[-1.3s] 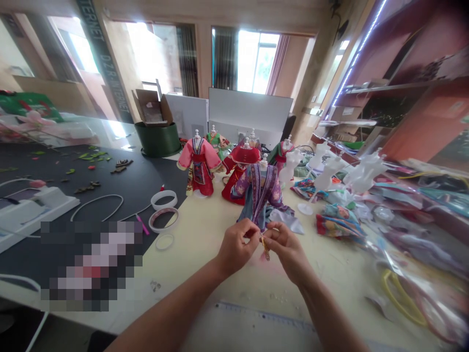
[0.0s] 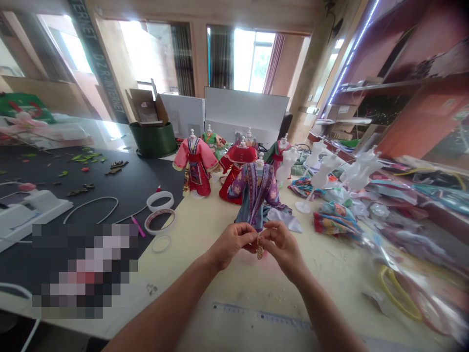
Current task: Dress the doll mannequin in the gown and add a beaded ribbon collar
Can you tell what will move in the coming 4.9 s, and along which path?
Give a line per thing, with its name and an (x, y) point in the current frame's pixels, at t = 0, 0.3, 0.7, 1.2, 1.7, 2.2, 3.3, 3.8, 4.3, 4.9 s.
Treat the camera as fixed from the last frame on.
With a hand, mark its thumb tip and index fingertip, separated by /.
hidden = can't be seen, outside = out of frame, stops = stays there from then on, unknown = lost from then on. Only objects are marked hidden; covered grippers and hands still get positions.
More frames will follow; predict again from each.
gold ornament with pink tassel: (259, 250) (258, 249) (259, 251) (258, 252) (258, 253) (258, 255) (241, 239) (241, 241) (244, 244) (251, 252)
left hand: (260, 233)/(257, 239) (258, 230)/(259, 238) (262, 234)/(259, 238) (259, 236)/(255, 242) (257, 237)/(254, 243) (261, 231)/(257, 241) (242, 222)/(243, 225) (240, 223)/(243, 224) (244, 226)/(249, 228) (252, 226)/(252, 233)
right hand: (261, 238)/(266, 228) (260, 239)/(266, 227) (261, 240)/(264, 229) (260, 242)/(263, 230) (260, 244)/(262, 232) (260, 244)/(262, 232) (222, 285)/(213, 282) unknown

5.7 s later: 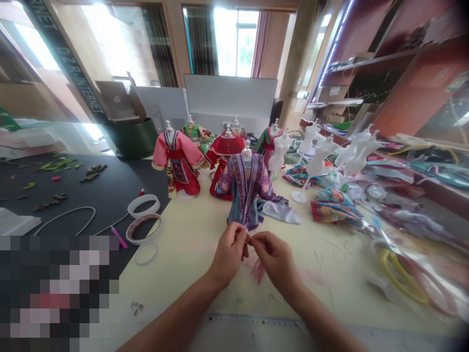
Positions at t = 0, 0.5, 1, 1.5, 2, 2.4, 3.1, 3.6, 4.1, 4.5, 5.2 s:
gold ornament with pink tassel: (254, 254) (258, 254) (256, 245) (256, 246) (253, 246) (255, 247) (257, 250) (261, 253) (257, 254) (253, 252) (257, 244)
left hand: (247, 228)/(247, 236) (248, 231)/(248, 238) (250, 233)/(250, 240) (251, 233)/(251, 240) (255, 236)/(261, 233) (260, 239)/(263, 240) (258, 238)/(259, 232) (260, 241)/(262, 247) (253, 241)/(253, 247) (252, 235)/(252, 241) (255, 233)/(256, 239)
right hand: (253, 241)/(251, 244) (256, 239)/(254, 245) (260, 234)/(257, 241) (253, 240)/(252, 246) (259, 237)/(258, 246) (260, 239)/(263, 247) (261, 240)/(265, 251) (261, 244)/(270, 252) (261, 242)/(262, 252) (257, 240)/(258, 247) (265, 236)/(264, 239)

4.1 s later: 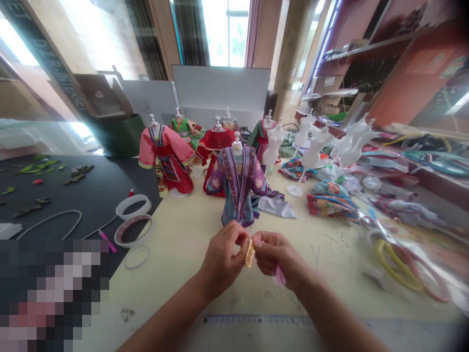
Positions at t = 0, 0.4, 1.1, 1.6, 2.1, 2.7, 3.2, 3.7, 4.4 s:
gold ornament with pink tassel: (251, 252) (247, 250) (251, 243) (252, 239) (248, 234) (249, 238) (245, 233) (248, 238) (253, 243)
left hand: (247, 239)/(247, 245) (246, 233)/(246, 239) (249, 231)/(250, 237) (256, 240)/(260, 234) (244, 231)/(246, 224) (255, 237)/(255, 234) (246, 231)/(245, 235) (251, 239)/(249, 242) (251, 240)/(246, 242)
right hand: (255, 240)/(257, 251) (251, 238)/(253, 245) (259, 234)/(258, 237) (261, 236)/(257, 237) (258, 234)/(255, 238) (257, 238)/(255, 244) (257, 236)/(256, 243) (254, 240)/(255, 248) (262, 240)/(263, 246)

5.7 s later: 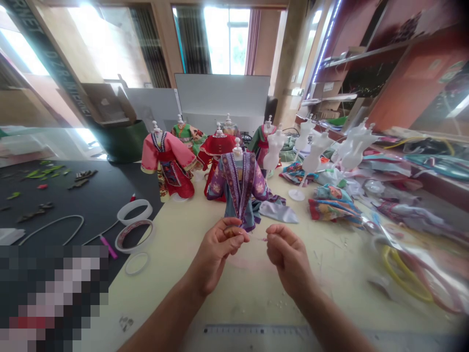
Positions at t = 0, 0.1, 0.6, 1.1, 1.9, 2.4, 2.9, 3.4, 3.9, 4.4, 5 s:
gold ornament with pink tassel: (243, 235) (243, 235) (245, 250) (251, 247) (247, 249) (253, 241) (251, 246) (249, 244) (247, 243) (252, 242) (254, 244)
left hand: (244, 235)/(238, 222) (245, 232)/(241, 223) (247, 233)/(247, 228) (250, 243)/(251, 234) (249, 236)/(247, 251) (252, 238)/(248, 239) (252, 240)/(248, 251) (246, 230)/(247, 245) (244, 231)/(246, 238) (252, 240)/(249, 245) (246, 234)/(244, 242)
right hand: (268, 234)/(269, 234) (266, 233)/(264, 233) (247, 252)/(246, 253) (262, 236)/(257, 246) (256, 241)/(259, 255) (264, 234)/(267, 246) (257, 239)/(261, 250) (257, 240)/(262, 252) (259, 240)/(264, 252) (265, 233)/(265, 244) (271, 228)/(266, 232)

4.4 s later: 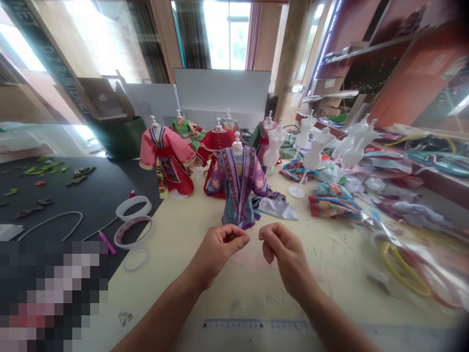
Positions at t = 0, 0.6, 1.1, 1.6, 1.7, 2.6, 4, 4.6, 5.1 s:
gold ornament with pink tassel: (251, 238) (253, 240) (249, 244) (252, 244) (250, 246) (252, 249) (253, 246) (255, 251) (247, 241)
left hand: (251, 236)/(248, 241) (245, 230)/(243, 238) (252, 241)/(251, 250) (251, 237)/(248, 249) (253, 237)/(248, 250) (255, 240)/(254, 243) (251, 240)/(252, 244) (254, 245)/(252, 251) (242, 235)/(239, 209)
right hand: (265, 229)/(264, 239) (271, 223)/(266, 228) (252, 248)/(246, 242) (257, 248)/(250, 246) (258, 247)/(250, 248) (260, 244)/(258, 249) (257, 245)/(255, 244) (264, 237)/(260, 246) (267, 227)/(265, 240)

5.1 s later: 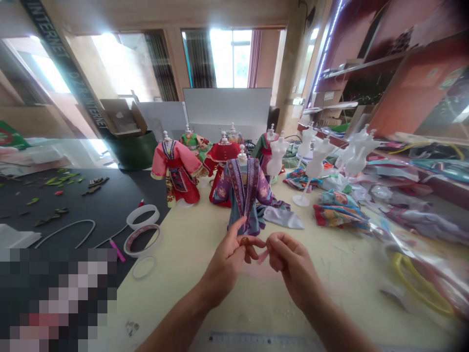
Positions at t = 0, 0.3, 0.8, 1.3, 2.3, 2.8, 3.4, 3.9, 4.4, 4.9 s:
gold ornament with pink tassel: (253, 248) (243, 238) (253, 241) (267, 245) (259, 249) (246, 250) (254, 250) (250, 261) (254, 263) (256, 246)
left hand: (248, 242)/(245, 216) (249, 235)/(239, 218) (257, 242)/(265, 248) (266, 247)/(269, 256) (255, 240)/(257, 233) (263, 250)/(262, 242) (253, 245)/(256, 250) (251, 238)/(249, 244) (259, 243)/(254, 240) (258, 241)/(255, 240)
right hand: (272, 235)/(271, 248) (270, 236)/(267, 247) (270, 235)/(271, 243) (273, 235)/(273, 245) (277, 232)/(272, 243) (263, 241)/(261, 244) (259, 249)/(260, 251) (256, 256)/(253, 256) (255, 250)/(253, 260) (261, 249)/(261, 256)

